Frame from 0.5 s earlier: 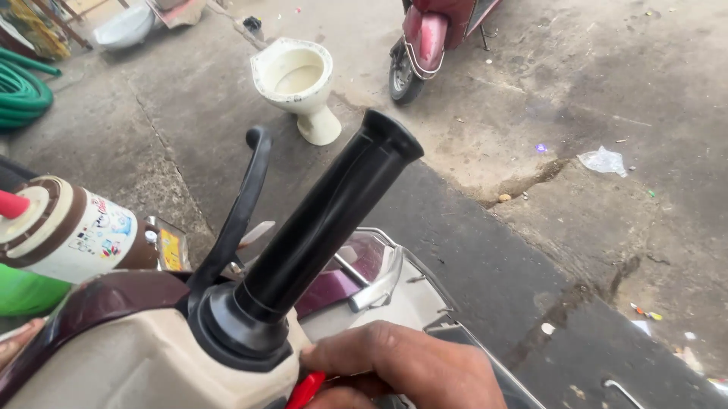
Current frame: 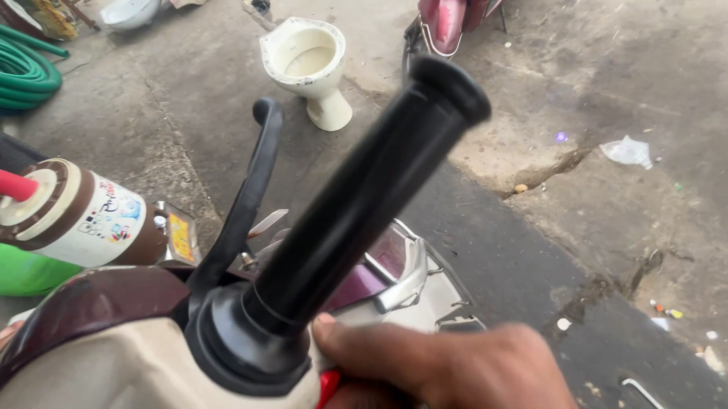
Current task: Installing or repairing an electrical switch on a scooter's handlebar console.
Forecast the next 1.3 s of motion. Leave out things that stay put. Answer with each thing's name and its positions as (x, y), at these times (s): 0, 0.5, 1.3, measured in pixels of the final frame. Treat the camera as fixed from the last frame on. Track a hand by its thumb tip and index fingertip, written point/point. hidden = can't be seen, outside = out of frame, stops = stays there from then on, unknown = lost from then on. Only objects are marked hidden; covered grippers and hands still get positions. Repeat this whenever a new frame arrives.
small red-handled tool: (328, 386) (297, 365) (279, 385)
right hand: (341, 364)/(332, 345) (315, 371)/(283, 308) outside/(284, 362)

